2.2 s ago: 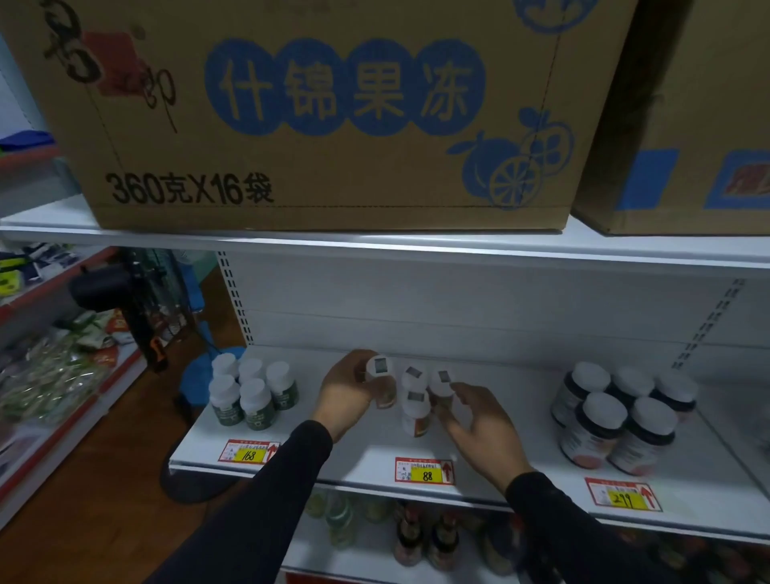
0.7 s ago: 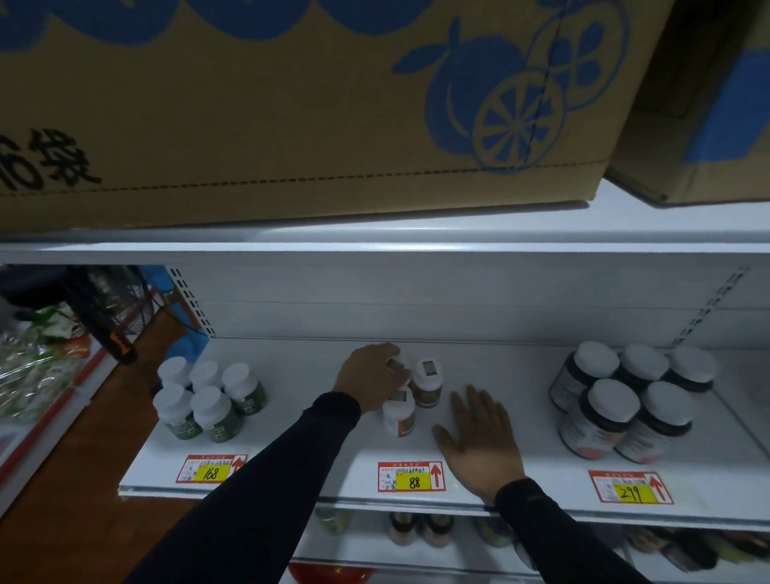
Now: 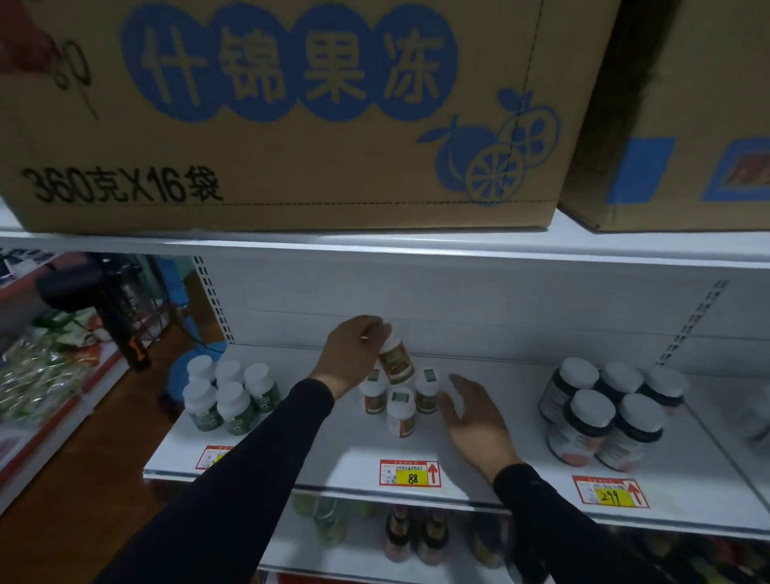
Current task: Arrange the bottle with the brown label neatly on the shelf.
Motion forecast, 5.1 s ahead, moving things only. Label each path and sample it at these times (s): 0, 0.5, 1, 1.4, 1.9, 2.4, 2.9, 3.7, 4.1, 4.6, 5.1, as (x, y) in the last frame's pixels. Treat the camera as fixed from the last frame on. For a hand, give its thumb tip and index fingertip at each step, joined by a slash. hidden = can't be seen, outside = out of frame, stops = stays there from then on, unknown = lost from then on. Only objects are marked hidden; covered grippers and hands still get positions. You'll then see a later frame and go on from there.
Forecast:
small white bottle with brown label: (393, 356) (394, 386) (401, 389) (403, 386) (395, 381) (394, 379) (400, 378) (392, 379) (407, 381) (409, 372) (393, 349)
left hand: (385, 324)/(385, 326) (389, 340)/(392, 361) (399, 353)/(392, 358) (399, 350)/(400, 360) (390, 348)/(393, 355) (391, 350)/(391, 353) (392, 345)/(391, 354) (384, 347)/(387, 354) (408, 398)/(411, 362) (418, 368)/(412, 353) (399, 339)/(392, 319)
right hand: (440, 394)/(449, 374) (382, 415)/(398, 379) (379, 416)/(398, 374) (389, 409)/(406, 376) (396, 400)/(402, 367) (398, 397)/(399, 366) (394, 404)/(399, 371) (381, 407)/(395, 363) (396, 402)/(405, 363) (401, 395)/(410, 364) (441, 406)/(460, 379)

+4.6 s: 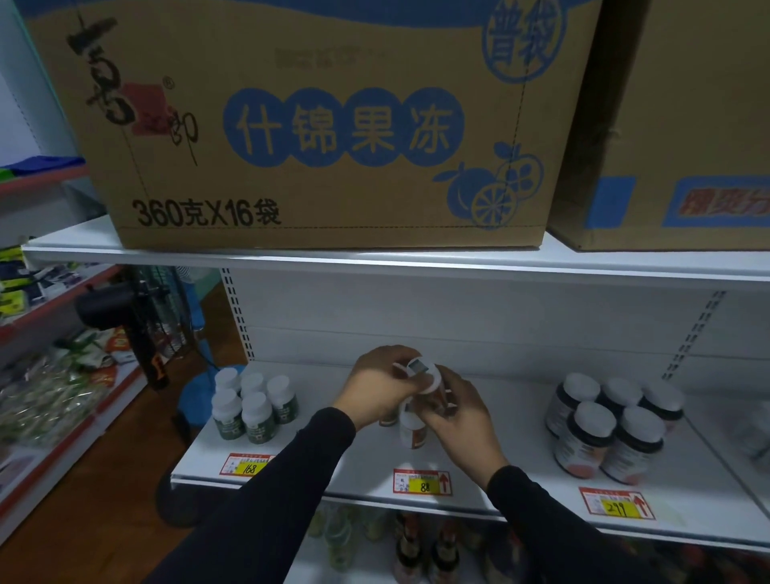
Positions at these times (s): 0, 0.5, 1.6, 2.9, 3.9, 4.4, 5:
small white bottle with brown label: (422, 379) (406, 363) hidden hidden hidden hidden hidden
small white bottle with brown label: hidden (437, 402) (437, 402) (420, 378) (414, 385) (413, 378) (415, 378)
left hand: (430, 376)/(424, 362) (412, 352)/(405, 335) (431, 380)/(428, 366) (419, 348)/(416, 347) (410, 348)/(410, 354) (406, 345)/(408, 351) (412, 344)/(401, 349)
right hand: (414, 401)/(423, 372) (451, 416)/(468, 392) (454, 441)/(470, 449) (420, 397)/(436, 368) (397, 411)/(418, 374) (402, 402)/(420, 369) (402, 401)/(418, 365)

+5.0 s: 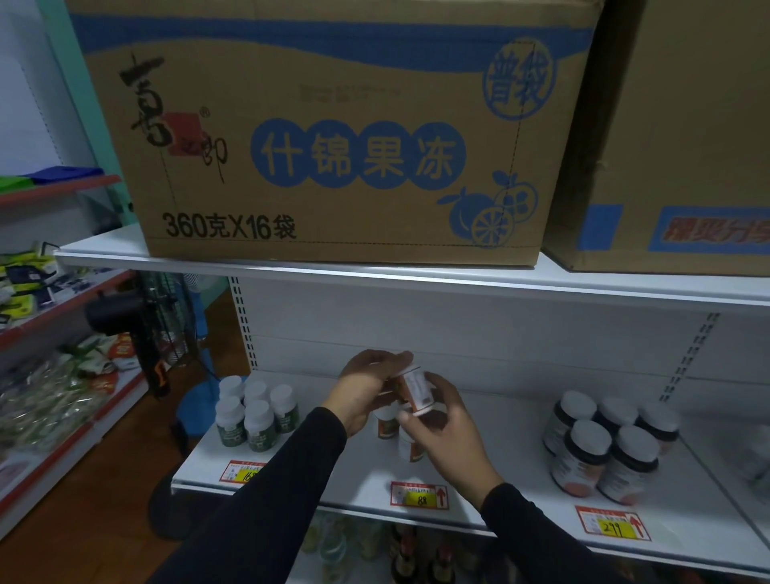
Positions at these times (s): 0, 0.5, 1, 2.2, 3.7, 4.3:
small white bottle with brown label: (415, 389) (416, 380) (406, 388) (430, 397) (438, 411) (439, 415)
left hand: (413, 356)/(402, 361) (412, 360)/(412, 364) (395, 361)/(405, 384) (435, 400)/(432, 368) (443, 405)/(438, 386) (447, 402)/(436, 379)
right hand: (402, 411)/(419, 377) (418, 395)/(416, 374) (395, 415)/(407, 375) (418, 416)/(423, 385) (455, 462)/(468, 471) (483, 426)/(489, 401)

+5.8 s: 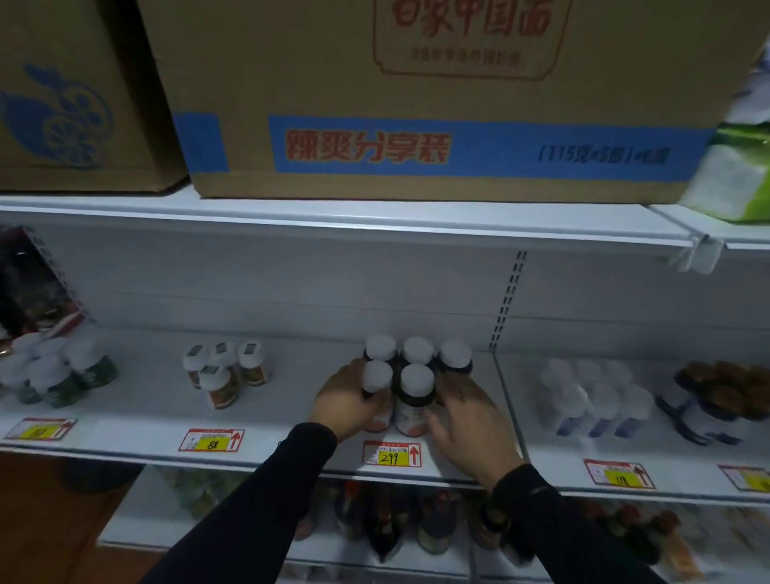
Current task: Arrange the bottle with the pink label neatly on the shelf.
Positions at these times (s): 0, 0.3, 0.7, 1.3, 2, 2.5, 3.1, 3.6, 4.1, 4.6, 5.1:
dark bottle with pink label and white cap: (377, 395) (363, 379) (364, 361) (360, 379) (350, 367) (352, 364) (352, 363) (344, 357) stops
left hand: (387, 387)/(373, 379) (377, 369)/(360, 356) (368, 332)/(355, 326) (364, 342)/(349, 332) (333, 326)/(332, 324) (336, 324)/(337, 323) (339, 321)/(337, 321) (328, 317)/(324, 321) (326, 316)/(324, 319) (330, 317)/(326, 320) (333, 324)/(324, 321)
right hand: (427, 411)/(433, 386) (413, 399)/(422, 370) (351, 399)/(377, 355) (336, 424)/(365, 358) (334, 410)/(360, 362) (335, 395)/(356, 358) (337, 398)/(358, 362) (329, 395)/(354, 357) (329, 393)/(347, 358) (327, 394)/(350, 355) (328, 400)/(347, 359)

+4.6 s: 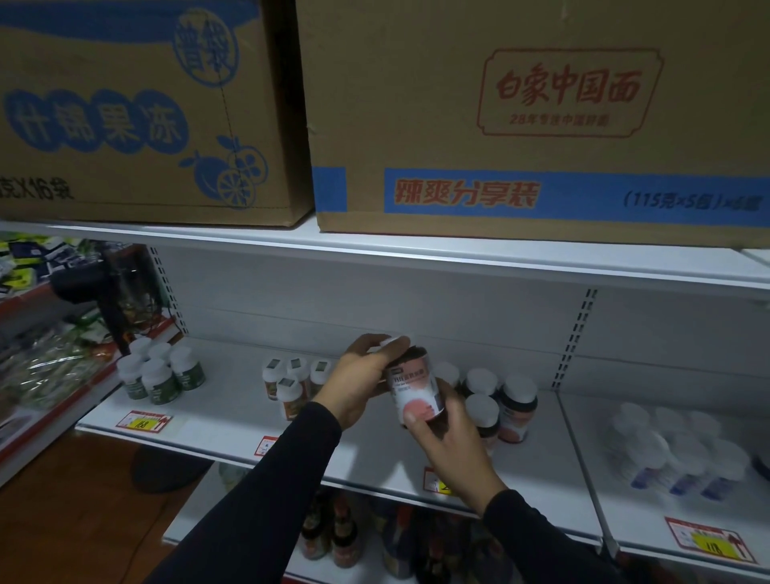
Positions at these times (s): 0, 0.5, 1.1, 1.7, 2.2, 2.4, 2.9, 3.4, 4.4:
dark bottle with pink label and white cap: (411, 382) (412, 382) (402, 394) (413, 379) (423, 388) (420, 387) (416, 397) (421, 399) (447, 415)
left hand: (407, 340)/(400, 343) (409, 346)/(398, 344) (388, 356)/(398, 378) (418, 361)/(411, 337) (420, 405)/(424, 361) (419, 402)/(421, 360) (427, 379)/(419, 358) (429, 394)/(416, 374) (454, 415)/(448, 386)
right hand: (402, 412)/(421, 378) (402, 418)/(419, 381) (386, 435)/(414, 377) (397, 420)/(420, 373) (405, 417)/(419, 375) (402, 420)/(416, 377) (409, 420)/(423, 381) (502, 427)/(521, 400) (521, 460)/(539, 474)

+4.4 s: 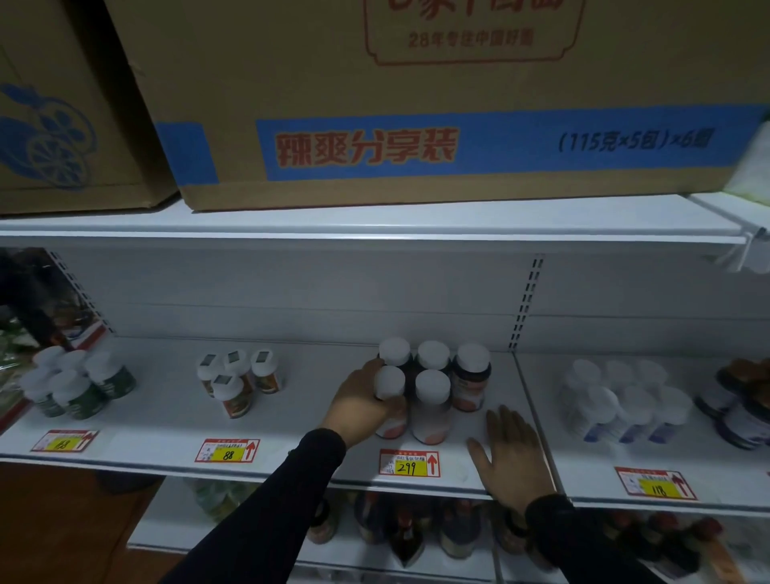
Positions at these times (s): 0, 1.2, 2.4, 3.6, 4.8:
dark bottle with pink label and white cap: (390, 402) hidden (384, 421) stops
dark bottle with pink label and white cap: (431, 406) (441, 408) (414, 384) (405, 387) (400, 386)
left hand: (403, 397)/(396, 366) (442, 389)/(428, 370) (404, 324)/(402, 328) (398, 322)/(386, 328) (397, 320)/(387, 322)
right hand: (477, 429)/(497, 438) (475, 437)/(488, 418) (400, 412)/(419, 366) (391, 422)/(423, 365) (396, 419)/(421, 375)

